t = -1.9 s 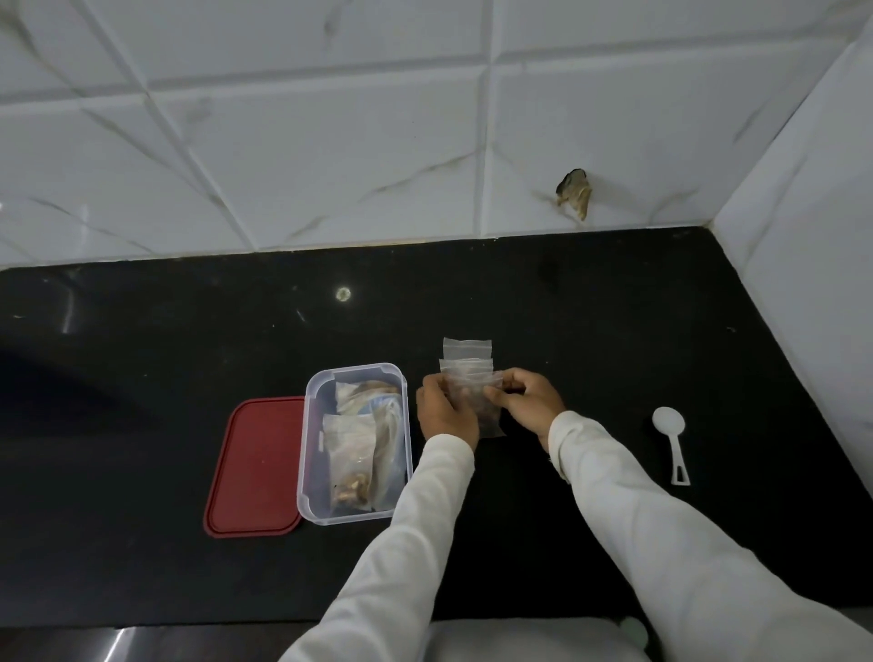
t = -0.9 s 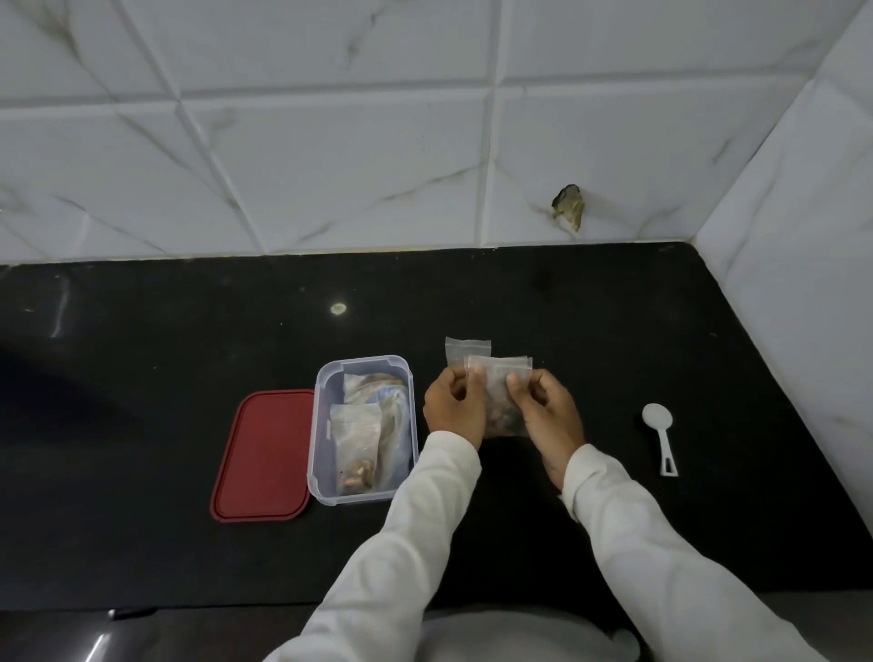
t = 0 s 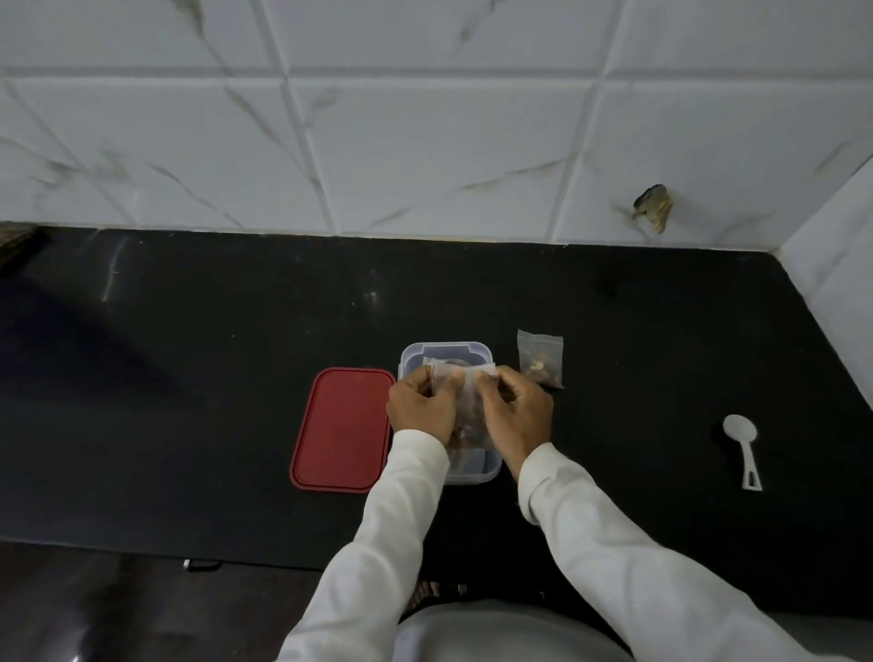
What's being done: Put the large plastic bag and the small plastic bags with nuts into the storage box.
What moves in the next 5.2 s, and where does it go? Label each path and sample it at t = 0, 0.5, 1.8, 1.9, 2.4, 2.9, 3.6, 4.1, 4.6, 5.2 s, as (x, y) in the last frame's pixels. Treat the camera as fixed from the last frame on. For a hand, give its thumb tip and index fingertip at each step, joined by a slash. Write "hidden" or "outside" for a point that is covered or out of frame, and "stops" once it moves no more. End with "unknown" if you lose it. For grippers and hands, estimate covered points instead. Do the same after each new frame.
small plastic bag of nuts: (464, 405) (452, 415) (445, 416) (448, 430) (448, 430) (448, 430) (448, 430) (448, 430) hidden hidden
small plastic bag of nuts: (540, 360) (540, 360) (540, 360) (540, 360) (540, 360) (542, 353) (564, 373) (546, 377) (455, 414) (455, 431)
left hand: (454, 376)/(459, 383) (436, 410)/(432, 393) (469, 477)/(462, 425) (471, 461)/(462, 411) (564, 387)/(550, 353) (556, 368)/(532, 332) (556, 367)/(550, 361) (529, 352)/(525, 352) (438, 399)/(428, 391) (450, 440)/(447, 420)
right hand: (483, 370)/(477, 385) (458, 399)/(472, 391) (458, 451)/(457, 433) (468, 455)/(459, 415) (563, 391)/(558, 368) (564, 372)/(567, 355) (575, 369)/(571, 366) (559, 360)/(554, 360) (465, 398)/(473, 380) (467, 440)/(464, 435)

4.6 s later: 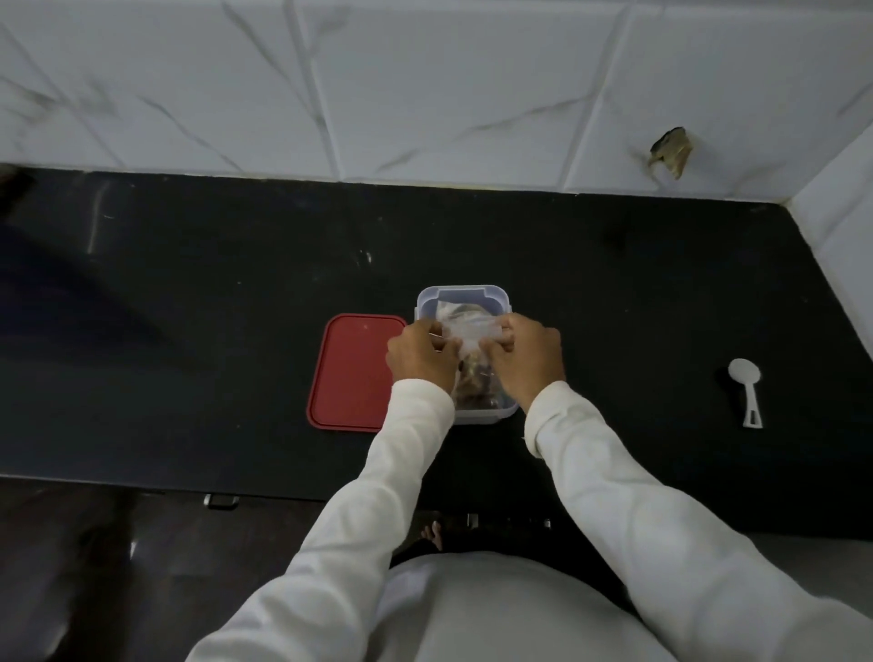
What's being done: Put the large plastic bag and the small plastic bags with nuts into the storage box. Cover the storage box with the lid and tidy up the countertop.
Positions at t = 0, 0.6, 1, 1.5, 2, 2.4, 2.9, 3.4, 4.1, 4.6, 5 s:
small plastic bag of nuts: (472, 356) (472, 372) (475, 359) (453, 363) (453, 363) (453, 363) (453, 363) hidden hidden hidden hidden
red storage box lid: (357, 371) (357, 371) (357, 371) (357, 371) (357, 371) (362, 369) (357, 338) (401, 314) (474, 344) (468, 349) (468, 347)
left hand: (456, 340)/(445, 333) (469, 380)/(464, 361) (470, 380)/(460, 372) (444, 349)/(445, 329) (323, 375)/(316, 360) (324, 378)/(309, 359) (319, 338)/(348, 341) (365, 310)/(360, 290) (425, 333)/(417, 308) (420, 337)/(414, 316) (448, 312)/(429, 280)
right hand: (483, 338)/(491, 322) (485, 380)/(480, 376) (478, 376)/(488, 375) (461, 354)/(456, 344) (344, 403)/(353, 385) (339, 388)/(358, 371) (323, 342)/(353, 331) (434, 306)/(425, 290) (520, 340)/(522, 329) (513, 341)/(518, 328) (480, 327)/(503, 280)

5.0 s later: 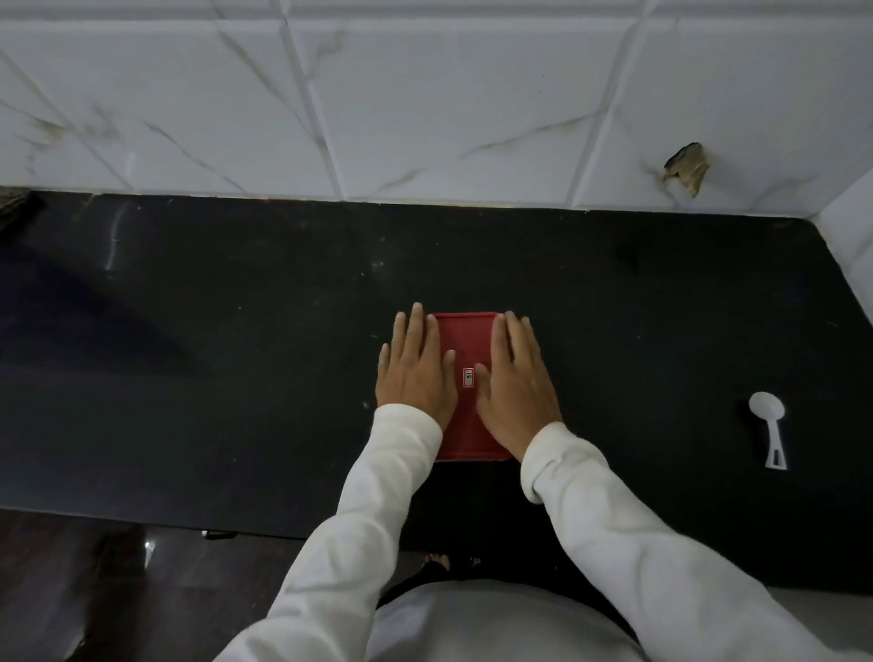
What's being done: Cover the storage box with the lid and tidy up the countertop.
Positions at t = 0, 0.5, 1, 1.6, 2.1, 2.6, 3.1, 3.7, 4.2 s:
white measuring spoon: (772, 426) (772, 426) (772, 426) (772, 426) (772, 426) (774, 421) (730, 405) (573, 387) (555, 391)
left hand: (446, 347)/(426, 312) (460, 348)/(431, 315) (455, 379)/(426, 344) (474, 375)/(443, 331) (759, 403)/(735, 369) (766, 407)/(742, 392) (723, 396)/(732, 384) (559, 396)/(571, 372) (559, 403)/(565, 388)
right hand: (479, 363)/(504, 313) (467, 350)/(491, 318) (473, 386)/(502, 342) (484, 386)/(516, 341) (706, 428)/(738, 396) (754, 427)/(775, 409) (730, 412)/(719, 397) (574, 387)/(580, 372) (557, 395)/(560, 385)

